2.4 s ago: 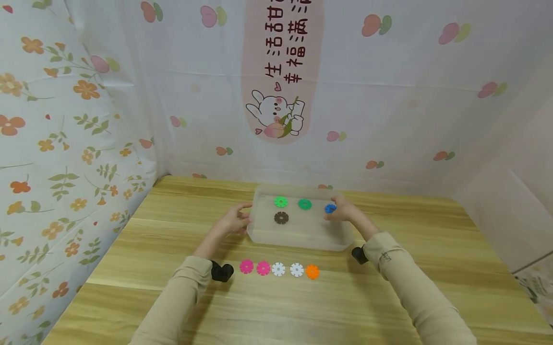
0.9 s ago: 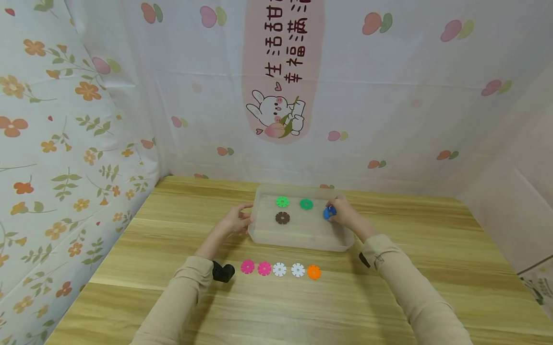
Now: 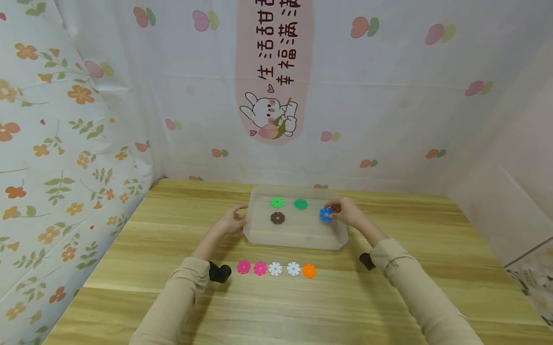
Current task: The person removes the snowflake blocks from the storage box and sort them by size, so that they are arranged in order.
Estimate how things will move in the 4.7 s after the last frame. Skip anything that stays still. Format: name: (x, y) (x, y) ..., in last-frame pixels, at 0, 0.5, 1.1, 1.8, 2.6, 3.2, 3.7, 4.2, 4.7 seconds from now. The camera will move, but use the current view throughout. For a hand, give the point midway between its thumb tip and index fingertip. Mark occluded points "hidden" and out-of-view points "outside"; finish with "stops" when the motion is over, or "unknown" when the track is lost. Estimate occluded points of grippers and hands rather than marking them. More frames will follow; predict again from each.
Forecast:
blue snowflake block: (326, 216) (323, 221) (326, 250) (328, 271) stops
right hand: (331, 213) (329, 220) (331, 248) (334, 270) (325, 252) (300, 226) (285, 217) (282, 217) (279, 219)

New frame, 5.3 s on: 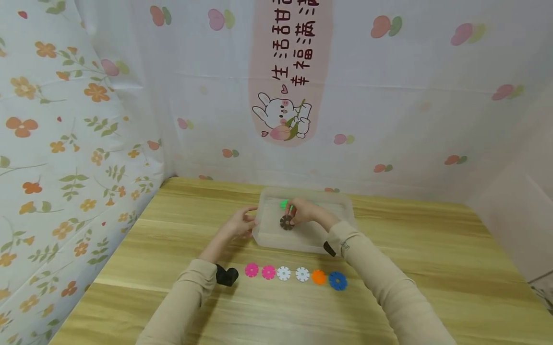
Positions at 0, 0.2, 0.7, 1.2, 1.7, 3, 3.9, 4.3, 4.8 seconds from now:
brown snowflake block: (287, 222) (291, 222) (306, 220) (324, 225) (351, 251) (358, 279) stops
right hand: (291, 222) (293, 220) (311, 218) (330, 224) (359, 248) (366, 246) (318, 207) (312, 210) (314, 213)

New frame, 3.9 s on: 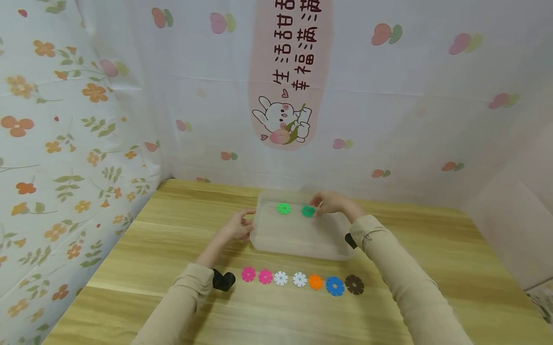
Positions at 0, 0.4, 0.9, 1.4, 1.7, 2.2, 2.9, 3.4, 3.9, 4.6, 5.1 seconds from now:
dark green snowflake block: (308, 211) (307, 212) (308, 215) (311, 217) (317, 216) (348, 226) (380, 269) (383, 282) stops
right hand: (316, 211) (310, 213) (312, 217) (316, 217) (321, 217) (352, 226) (385, 269) (387, 282) (385, 269) (340, 219) (311, 211)

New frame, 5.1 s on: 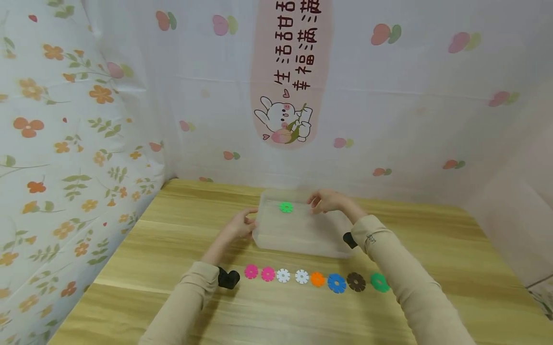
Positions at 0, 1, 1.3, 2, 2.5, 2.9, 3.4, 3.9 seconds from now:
light green snowflake block: (286, 207) (288, 211) (290, 213) (303, 212) (324, 217) (357, 234) (394, 265) hidden
right hand: (312, 209) (289, 214) (292, 214) (307, 210) (330, 215) (363, 232) (398, 263) unknown

